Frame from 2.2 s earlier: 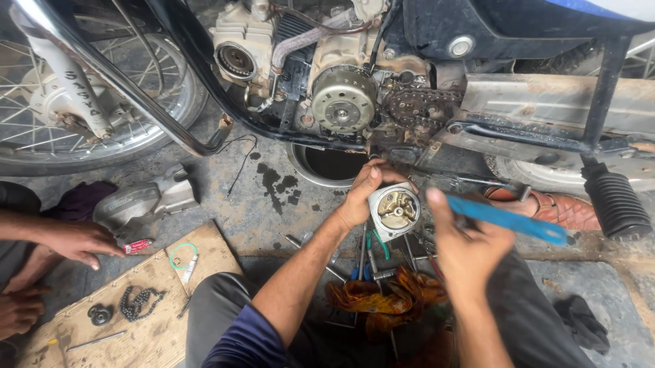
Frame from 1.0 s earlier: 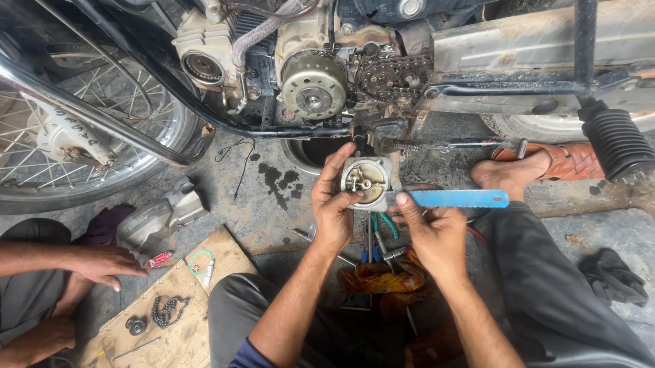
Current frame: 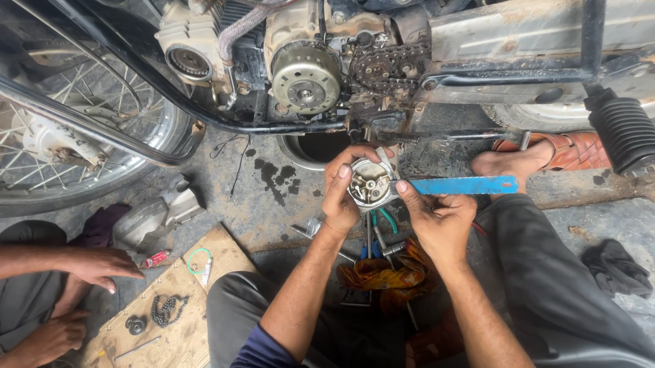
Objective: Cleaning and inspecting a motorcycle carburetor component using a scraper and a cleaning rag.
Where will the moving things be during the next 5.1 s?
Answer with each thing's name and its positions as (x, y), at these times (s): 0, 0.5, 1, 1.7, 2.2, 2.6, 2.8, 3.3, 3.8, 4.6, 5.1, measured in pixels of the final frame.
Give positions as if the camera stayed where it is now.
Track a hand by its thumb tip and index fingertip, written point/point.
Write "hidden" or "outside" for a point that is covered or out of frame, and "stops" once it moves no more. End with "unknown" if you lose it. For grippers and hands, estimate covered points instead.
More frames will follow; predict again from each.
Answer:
blue hacksaw blade scraper: (454, 186) (457, 196) (451, 203) (450, 208) (462, 206) (452, 210) (457, 203) (452, 207) (453, 206) (456, 202) (450, 209)
right hand: (400, 186)/(404, 189) (398, 192)/(402, 189) (398, 192)/(402, 191) (393, 195)/(400, 192) (403, 195)/(406, 199) (396, 203)/(403, 200) (399, 202)/(406, 202) (394, 203)/(401, 202) (396, 202)/(401, 205) (397, 200)/(405, 208) (394, 201)/(399, 201)

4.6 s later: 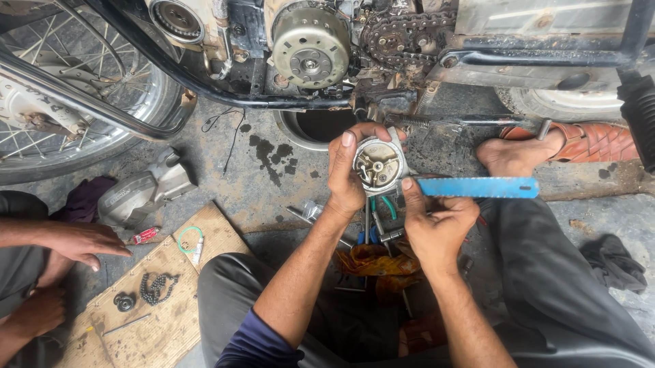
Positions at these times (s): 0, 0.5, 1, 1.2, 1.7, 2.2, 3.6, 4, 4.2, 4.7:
silver carburetor component: (379, 165) (380, 165) (380, 165) (380, 164) (382, 167) (381, 166) (361, 173) (321, 215) (311, 241) (298, 247)
blue hacksaw blade scraper: (471, 187) (466, 195) (468, 190) (468, 192) (480, 181) (479, 180) (470, 226) (365, 320) (321, 339) (320, 337)
left hand: (349, 134)/(388, 139) (349, 135)/(389, 139) (349, 135)/(389, 139) (349, 135)/(389, 139) (350, 136)/(391, 141) (350, 134)/(392, 140) (308, 148)/(371, 138) (259, 195)/(315, 171) (258, 210)/(311, 204) (252, 230)/(294, 225)
right hand: (407, 183)/(414, 192) (405, 184)/(410, 183) (402, 188)/(408, 184) (400, 188)/(407, 184) (417, 179)/(423, 184) (415, 177)/(419, 181) (411, 214)/(416, 207) (351, 262)/(354, 253) (323, 293)/(315, 279) (320, 285)/(312, 277)

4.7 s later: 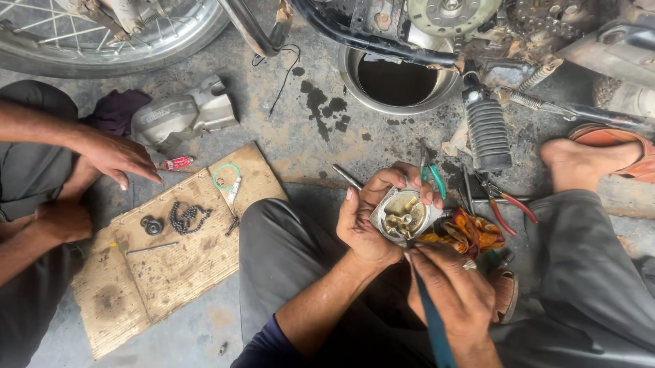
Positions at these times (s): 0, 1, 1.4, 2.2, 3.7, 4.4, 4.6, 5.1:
silver carburetor component: (403, 216) (359, 203) (366, 206) (363, 207) (375, 207) (378, 212) (377, 211) (372, 211)
blue hacksaw blade scraper: (432, 317) (369, 272) stops
orange patterned rag: (466, 233) (438, 235) (419, 240) (425, 249) (426, 239) stops
left hand: (348, 186)/(403, 190) (302, 169)/(354, 161) (318, 175)/(364, 172) (351, 187)/(362, 195) (373, 184)/(381, 187) (379, 178)/(388, 191) (378, 177)/(386, 192) (367, 173)/(379, 189)
right hand: (409, 259)/(409, 250) (438, 242)/(452, 216) (398, 234)/(401, 229) (373, 242)/(369, 226) (381, 231)/(377, 216) (388, 245)/(380, 227) (394, 241)/(384, 222) (382, 251)/(374, 228)

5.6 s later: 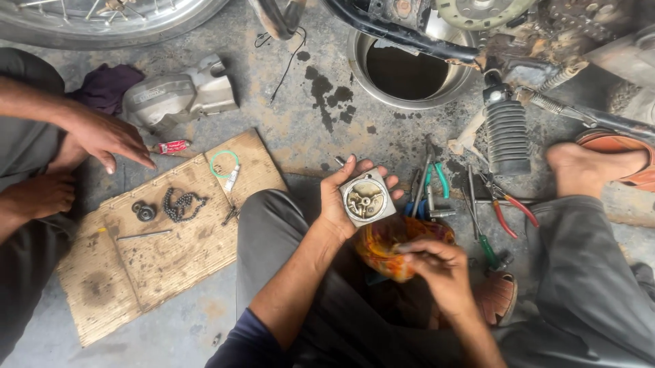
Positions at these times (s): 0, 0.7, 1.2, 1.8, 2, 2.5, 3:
silver carburetor component: (366, 199) (375, 213) (379, 227) (382, 224) (380, 222) (372, 210) (371, 206)
blue hacksaw blade scraper: (374, 272) (374, 272) (374, 272) (374, 272) (374, 272) (376, 273) (393, 246)
orange patterned rag: (401, 246) (386, 247) (394, 249) (420, 202) (418, 207) stops
left hand: (351, 156)/(367, 166) (342, 164)/(381, 178) (361, 168)/(400, 187) (357, 162)/(396, 175) (355, 162)/(395, 179) (335, 158)/(382, 169) (333, 158)/(377, 162)
right hand: (412, 257)/(408, 246) (401, 235)/(409, 221) (375, 215)/(376, 202) (416, 215)/(424, 207) (434, 205)/(439, 196) (402, 284)/(392, 271) (395, 265)/(393, 258)

